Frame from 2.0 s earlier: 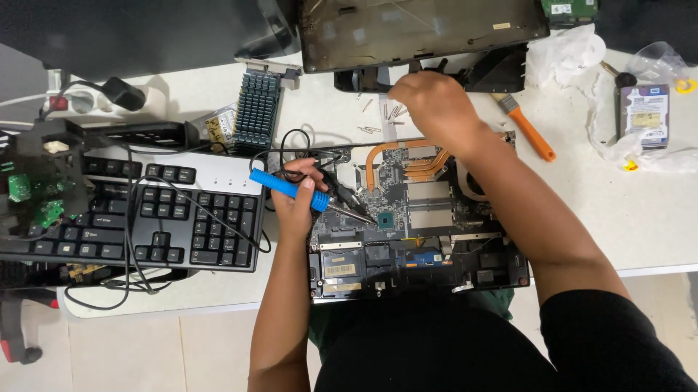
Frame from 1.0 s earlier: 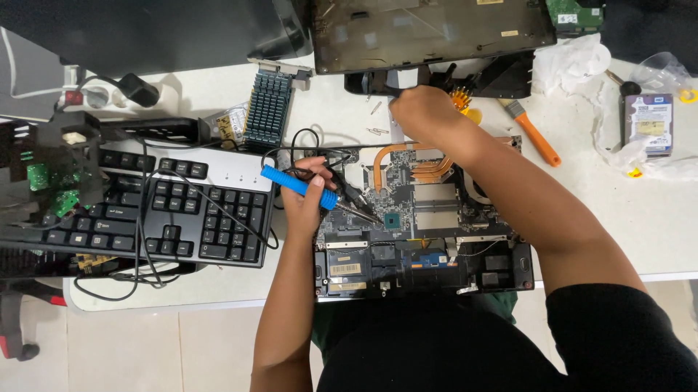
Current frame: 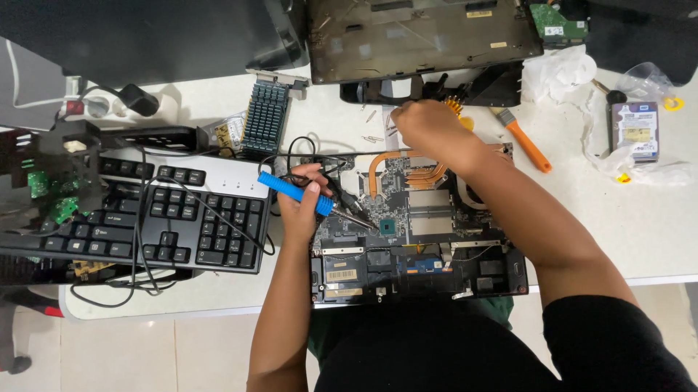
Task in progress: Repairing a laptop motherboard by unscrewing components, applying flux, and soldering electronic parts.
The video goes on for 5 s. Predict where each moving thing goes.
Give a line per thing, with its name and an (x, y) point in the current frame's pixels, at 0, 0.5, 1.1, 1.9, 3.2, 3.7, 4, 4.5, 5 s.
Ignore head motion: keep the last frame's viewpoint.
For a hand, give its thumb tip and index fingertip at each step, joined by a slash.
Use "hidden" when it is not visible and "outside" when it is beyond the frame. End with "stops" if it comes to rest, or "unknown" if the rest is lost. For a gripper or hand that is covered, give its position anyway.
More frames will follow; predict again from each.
small metal screwdriver bit: (393, 114) (463, 117) (452, 120) (456, 116) hidden hidden hidden hidden hidden
small metal screwdriver bit: hidden hidden hidden hidden hidden hidden (376, 125) (444, 115) hidden
right hand: (411, 132)/(415, 131) (470, 121)/(467, 111) (458, 121)/(455, 120) (460, 114)/(461, 111) (411, 121)/(408, 112) (387, 125)/(394, 132) (387, 127)/(388, 131) (448, 113)/(448, 118) (446, 113)/(444, 116)

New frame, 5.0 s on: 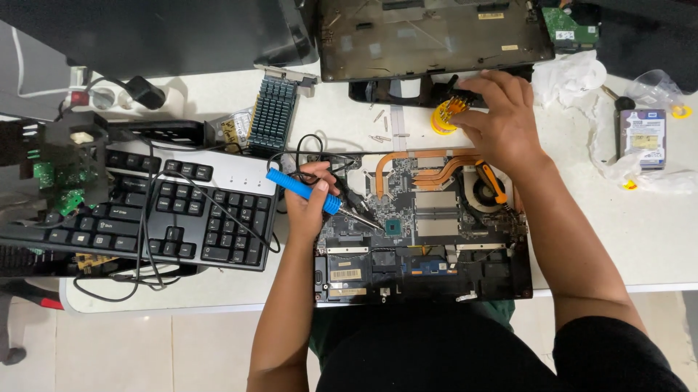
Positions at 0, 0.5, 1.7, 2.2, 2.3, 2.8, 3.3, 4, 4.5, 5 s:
right hand: (455, 115)/(453, 119) (445, 113)/(442, 119) (451, 107)/(448, 108) (480, 94)/(481, 84) (443, 120)/(470, 97) (468, 123)/(462, 83) (467, 121)/(458, 109) (459, 128)/(455, 130) (450, 128)/(436, 129) (375, 141)/(379, 140)

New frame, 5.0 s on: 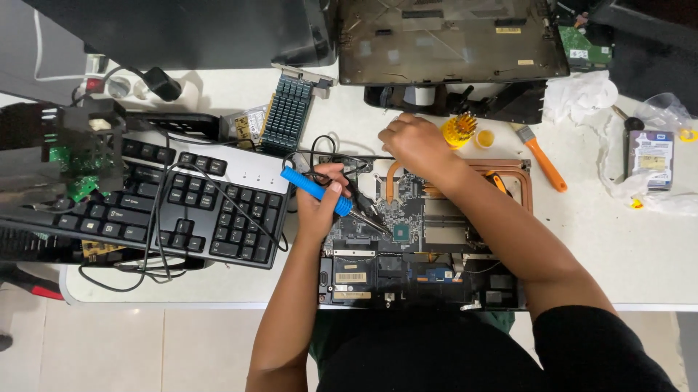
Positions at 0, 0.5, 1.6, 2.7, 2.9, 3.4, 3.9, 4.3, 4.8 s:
small metal screwdriver bit: hidden (384, 138) (457, 133) hidden hidden hidden hidden hidden hidden
small metal screwdriver bit: hidden hidden (397, 131) (397, 131) (397, 131) (397, 131) (397, 131) (396, 125) (450, 113)
right hand: (388, 146)/(391, 145) (391, 143)/(385, 141) (464, 141)/(459, 135) (452, 122)/(454, 128) (450, 122)/(452, 127) (443, 141)/(449, 98) (435, 135)/(428, 112) (402, 130)/(406, 132) (462, 112)/(449, 112)

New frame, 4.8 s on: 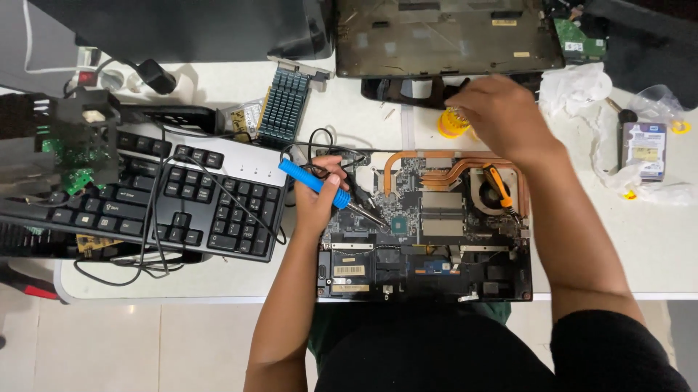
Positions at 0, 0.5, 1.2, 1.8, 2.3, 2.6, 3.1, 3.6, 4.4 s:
small metal screwdriver bit: (447, 105) (447, 119) hidden hidden hidden hidden hidden hidden hidden
small metal screwdriver bit: (389, 113) (389, 113) (386, 116) (452, 115) hidden hidden hidden hidden hidden
right hand: (460, 104)/(446, 103) (459, 121)/(451, 123) (388, 114)/(391, 121) (458, 114)/(454, 111) (463, 118)/(459, 119) (462, 121)/(451, 120) (375, 96)/(383, 113) (409, 114)/(405, 110) (457, 120)/(460, 114)

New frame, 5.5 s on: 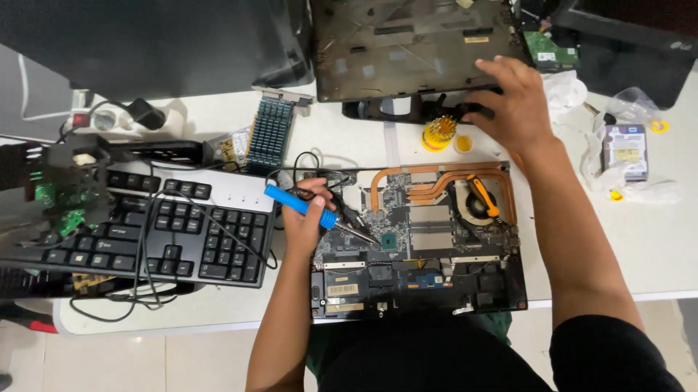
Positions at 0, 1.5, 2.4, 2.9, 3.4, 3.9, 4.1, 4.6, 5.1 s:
blue soldering iron: (321, 216) (416, 258) (414, 263) stops
yellow screwdriver bit holder: (438, 133) (438, 133) (438, 133) (438, 133) (438, 133) (441, 135) (439, 136) (528, 111) (576, 131)
laptop bottom cover: (420, 47) (423, 20) (417, 36) (406, 49) stops
black plastic laptop frame: (428, 108) (435, 73) (424, 93) (420, 106) stops
small metal screwdriver bit: hidden (417, 114) (410, 113) (430, 133) (441, 129) hidden hidden hidden hidden
left hand: (321, 196)/(324, 183) (464, 234)/(411, 235) (401, 133)/(407, 132) (421, 138)/(434, 129) (428, 138)/(443, 129) (435, 136)/(450, 118) (426, 144)/(430, 118) (372, 197)/(366, 174) (391, 188)/(390, 170)
right hand: (465, 112)/(471, 98) (472, 57)/(481, 67) (461, 89)/(468, 88) (455, 104)/(460, 105) (457, 105)/(459, 107) (458, 122)/(464, 112) (435, 159)/(451, 107) (512, 126)/(549, 75) (493, 178)/(515, 124)

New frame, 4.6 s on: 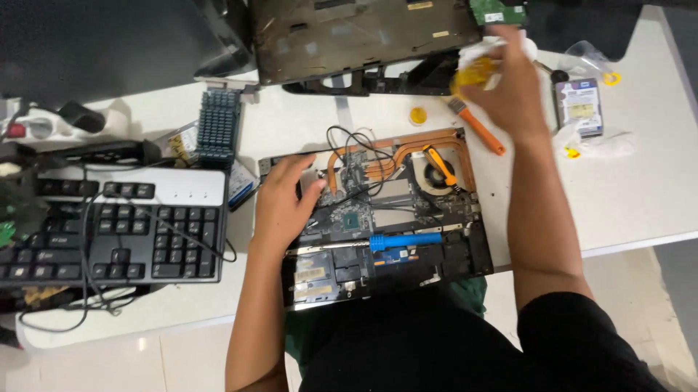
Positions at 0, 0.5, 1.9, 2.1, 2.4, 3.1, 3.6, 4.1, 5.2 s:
blue soldering iron: (377, 243) (377, 243) (377, 243) (333, 195) (344, 220) (293, 214) stops
yellow screwdriver bit holder: (473, 74) (500, 85) hidden hidden hidden hidden hidden hidden hidden
left hand: (321, 179)/(314, 156) (339, 167)/(338, 150) (295, 187)/(260, 136) (295, 187)/(282, 147) (261, 184)/(273, 164) (266, 174)/(270, 151) (272, 175)/(268, 152) (279, 182)/(273, 161) (293, 194)/(287, 194)
right hand: (458, 91)/(486, 33) (429, 145)/(443, 86) outside outside (55, 81)/(49, 89) (53, 90)/(53, 98) (47, 96)/(52, 105) (45, 97)/(44, 104) (54, 100)/(57, 107)

